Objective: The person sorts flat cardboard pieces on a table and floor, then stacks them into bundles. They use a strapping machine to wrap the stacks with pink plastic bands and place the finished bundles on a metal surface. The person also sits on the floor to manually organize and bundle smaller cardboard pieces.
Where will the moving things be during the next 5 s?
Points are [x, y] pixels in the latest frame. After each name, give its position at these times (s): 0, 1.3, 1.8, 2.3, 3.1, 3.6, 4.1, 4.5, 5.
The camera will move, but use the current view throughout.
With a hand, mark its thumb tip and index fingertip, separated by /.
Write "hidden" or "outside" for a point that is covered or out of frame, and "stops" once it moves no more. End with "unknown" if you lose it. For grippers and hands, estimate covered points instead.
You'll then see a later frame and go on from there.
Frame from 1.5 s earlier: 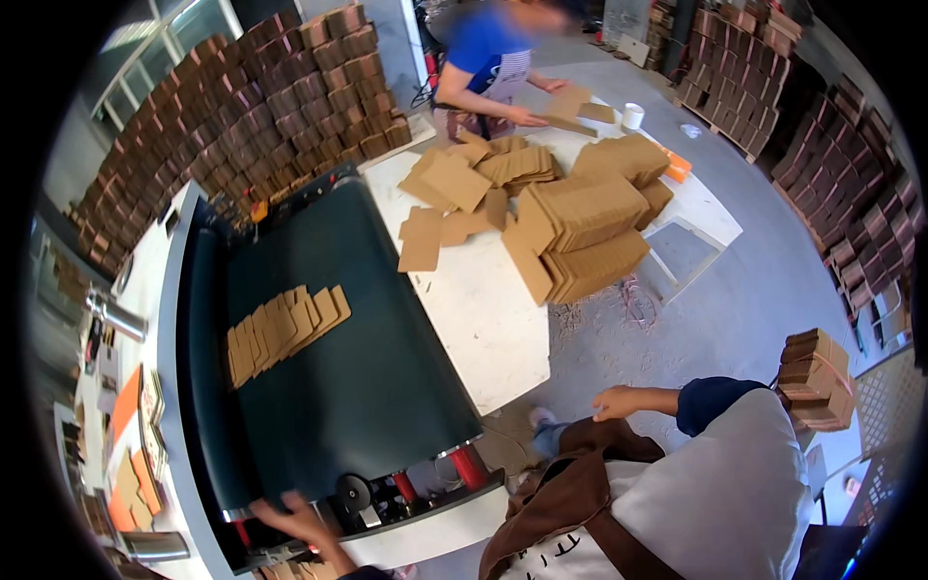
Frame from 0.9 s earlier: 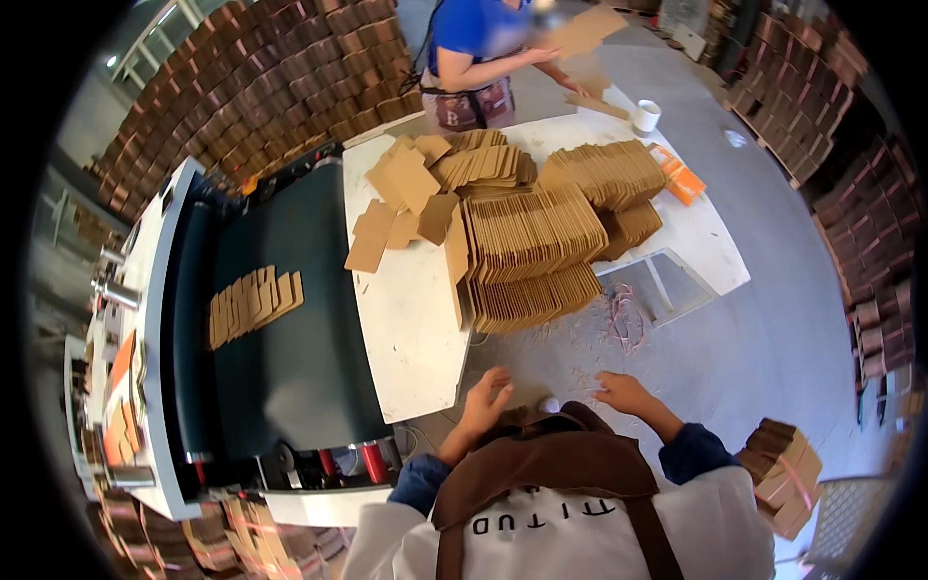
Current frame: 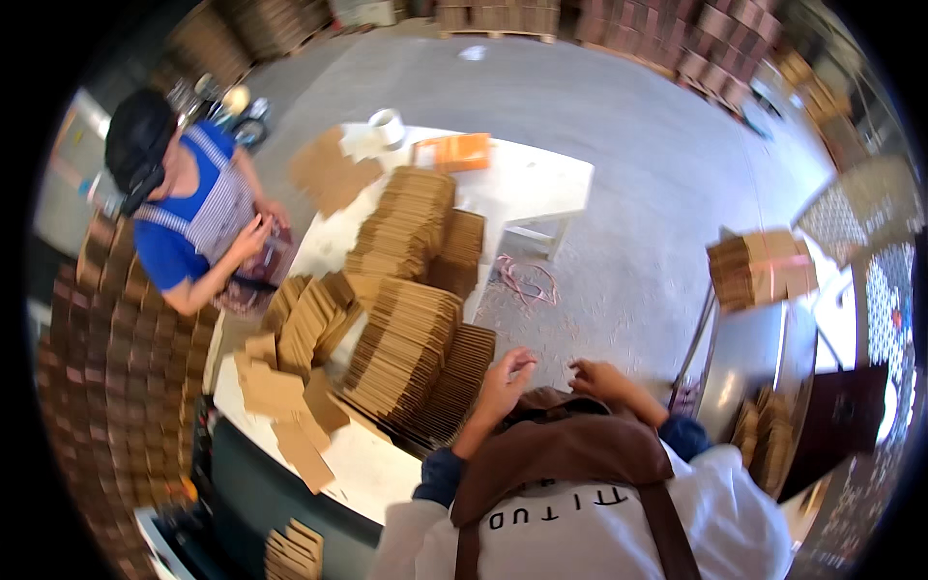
unfolded brown cardboard box blank: [309, 428] [309, 428] [275, 459] [344, 418] [359, 406] [288, 289] [275, 161] [340, 166] [342, 171]
left hand: [534, 368]/[532, 352] [347, 413]/[339, 411] [255, 489]/[254, 485] [357, 439]/[324, 437] [376, 500]/[375, 487] [292, 412]/[290, 402] [264, 213]/[260, 213] [342, 194]/[342, 198] [305, 249]/[302, 254]
right hand: [573, 382]/[574, 365] [393, 340]/[379, 322] [333, 397]/[314, 376] [348, 373]/[346, 362] [348, 335]/[346, 331] [293, 193]/[288, 212] [342, 54]/[342, 58] [454, 119]/[448, 123] [462, 121]/[457, 127]

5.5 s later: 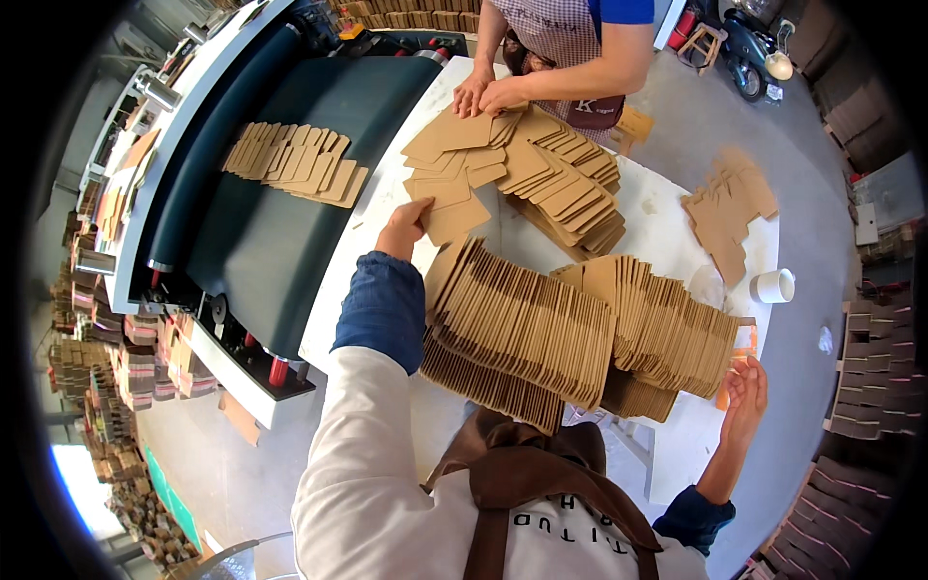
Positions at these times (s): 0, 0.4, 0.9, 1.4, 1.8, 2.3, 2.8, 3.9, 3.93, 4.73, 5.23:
brown cardboard box blank with flaps: [450, 200] [428, 165] [415, 245] [473, 247] [507, 250] [556, 201] [724, 182] [667, 184] [672, 188] [605, 274] [619, 320]
left hand: [427, 194]/[431, 199] [389, 168]/[395, 171] [386, 295]/[394, 274] [404, 310]/[421, 290] [453, 349]/[465, 317] [381, 262]/[369, 227] [609, 183]/[572, 148] [638, 214]/[599, 169] [636, 212]/[599, 165] [507, 315]/[513, 313] [539, 342]/[537, 309]
right hand: [755, 371]/[750, 359] [673, 315]/[664, 302] [520, 240]/[531, 229] [577, 218]/[577, 203] [635, 224]/[623, 208] [792, 209]/[781, 186] [876, 194]/[868, 170] [719, 172]/[708, 165] [723, 172]/[710, 165] [697, 279]/[694, 252] [676, 336]/[678, 333]

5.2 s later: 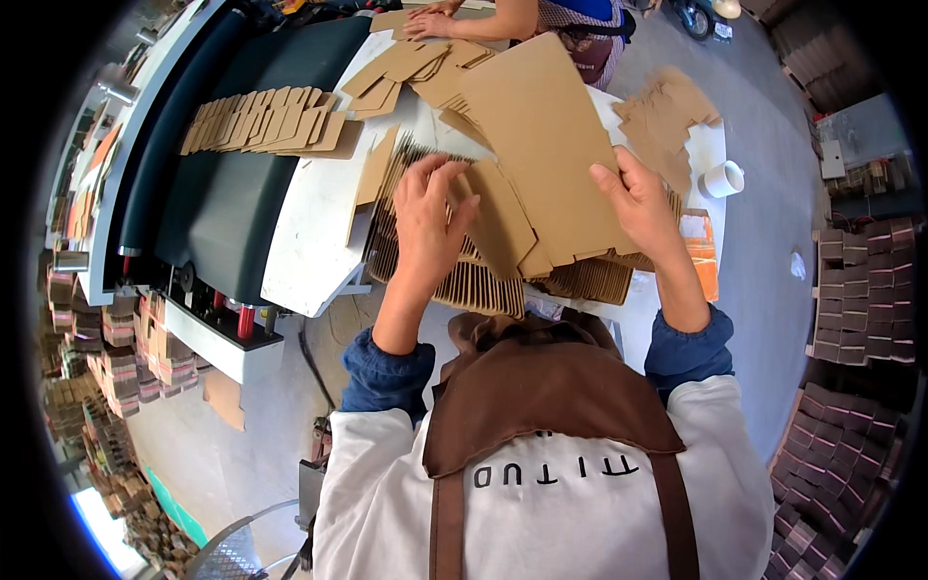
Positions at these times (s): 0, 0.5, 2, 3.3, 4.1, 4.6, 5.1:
brown cardboard box blank with flaps: [536, 162] [515, 224] [490, 239] [413, 109] [330, 187] [380, 205] [371, 213]
folded flat cardboard box blank: [374, 171] [374, 171] [374, 171] [374, 171] [322, 154] [291, 168] [312, 197]
left hand: [467, 197]/[458, 163] [480, 273]/[470, 258] [468, 258]/[469, 250] [329, 212]/[338, 208] [295, 191]/[320, 186] [299, 216]/[302, 196] [297, 216]/[287, 226]
right hand: [595, 168]/[600, 173] [577, 214]/[592, 219] [528, 223]/[532, 211] [440, 101]/[421, 91] [344, 154]/[331, 153] [369, 217]/[362, 203] [333, 180]/[350, 165]

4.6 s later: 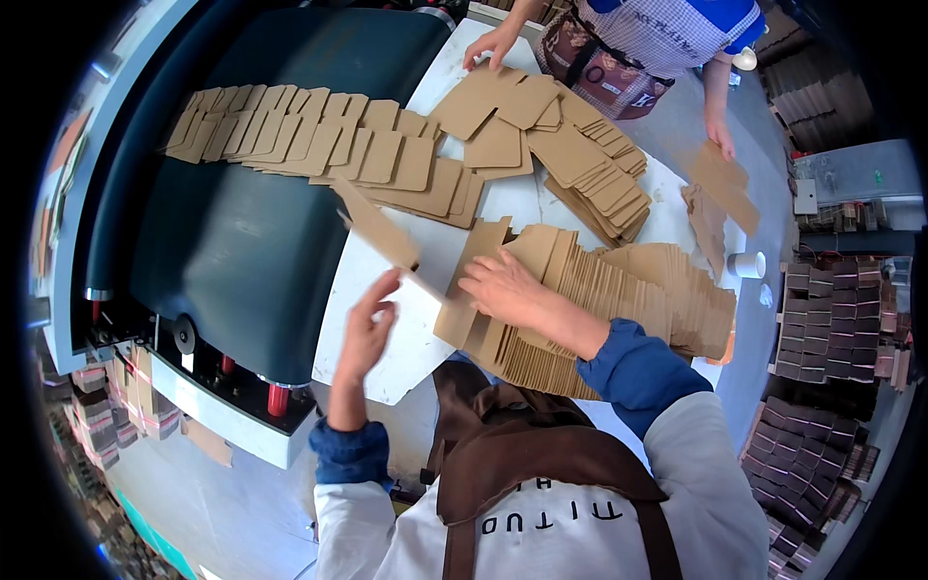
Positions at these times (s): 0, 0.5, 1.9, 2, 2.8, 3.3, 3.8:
folded flat cardboard box blank: [380, 232] [375, 255] [471, 307] [471, 307] hidden hidden hidden
left hand: [394, 302]/[395, 272] [347, 273]/[325, 280] [462, 387]/[442, 378] [462, 431]/[446, 425] [435, 553]/[435, 549] [350, 536]/[346, 538] [351, 537]/[352, 538]
right hand: [482, 306]/[469, 285] [416, 242]/[429, 220] [534, 410]/[520, 401] [536, 421]/[525, 413] [392, 558]/[387, 550] [339, 516]/[339, 511] [347, 515]/[345, 513]

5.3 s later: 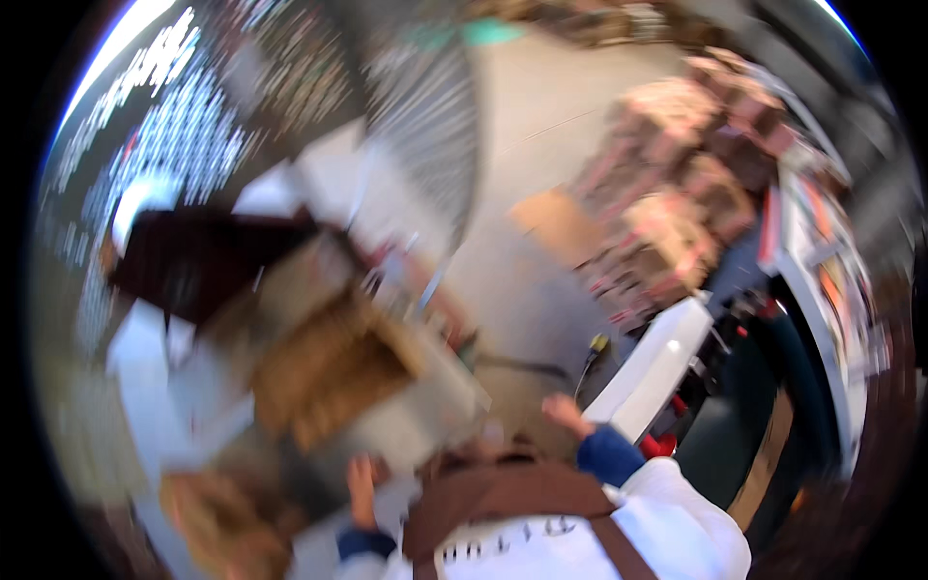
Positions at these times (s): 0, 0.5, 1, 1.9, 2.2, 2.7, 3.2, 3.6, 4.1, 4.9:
stack of folded cardboard blanks: [334, 370] [334, 370] [338, 355] [338, 348] [339, 346] [339, 345] [336, 345] [330, 350] [331, 349] [323, 356]
left hand: [375, 450]/[378, 458] [256, 419]/[254, 430] [299, 380]/[290, 368] [337, 403]/[299, 361] [339, 398]/[299, 359] [326, 392]/[300, 362] [325, 361]/[285, 349] [309, 367]/[274, 355] [315, 363]/[273, 348] [303, 364]/[263, 354]
right hand: [553, 404]/[557, 406] [413, 329]/[417, 318] [395, 314]/[403, 308] [358, 332]/[359, 308] [292, 340]/[282, 312] [334, 356]/[322, 336] [336, 362]/[325, 335] [338, 359]/[325, 341] [322, 348]/[331, 339] [334, 333]/[341, 324]

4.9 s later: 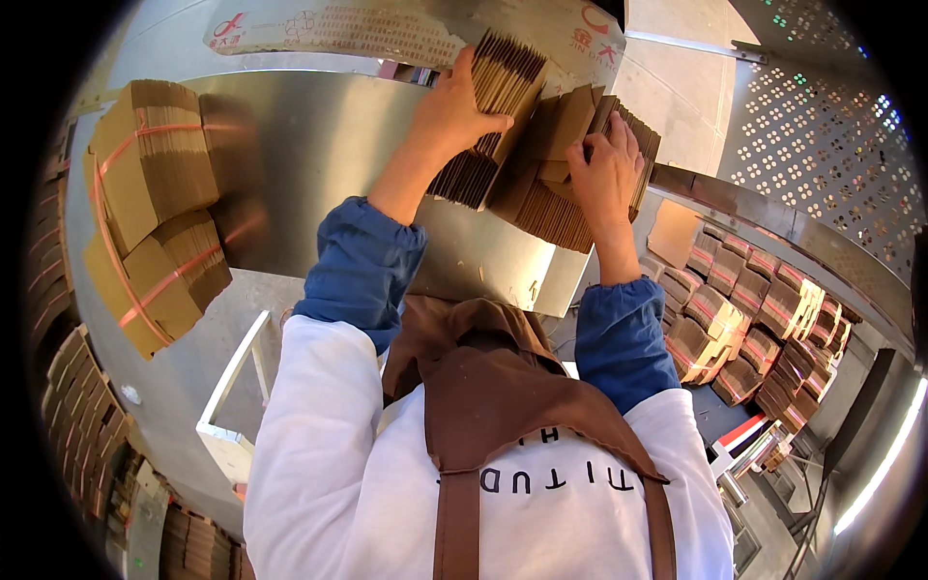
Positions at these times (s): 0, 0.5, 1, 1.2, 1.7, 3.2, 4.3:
stack of folded cardboard blanks: [536, 145] [548, 145] [514, 132] [488, 148] [517, 78] [554, 138] [554, 138]
notched cardboard box blank: [566, 133] [582, 127] [652, 185] [629, 207] [598, 223] [622, 299] [459, 340]
left hand: [505, 122]/[463, 50] [508, 124]/[468, 54] [555, 147]/[525, 84] [539, 131]/[516, 77] [514, 125]/[500, 76] [610, 236]/[612, 200] [425, 338]/[421, 317]
right hand: [578, 146]/[590, 145] [591, 147]/[605, 145] [726, 239]/[715, 232] [721, 246]/[708, 233] [697, 235]/[683, 224] [649, 269]/[645, 263] [517, 279]/[544, 229]

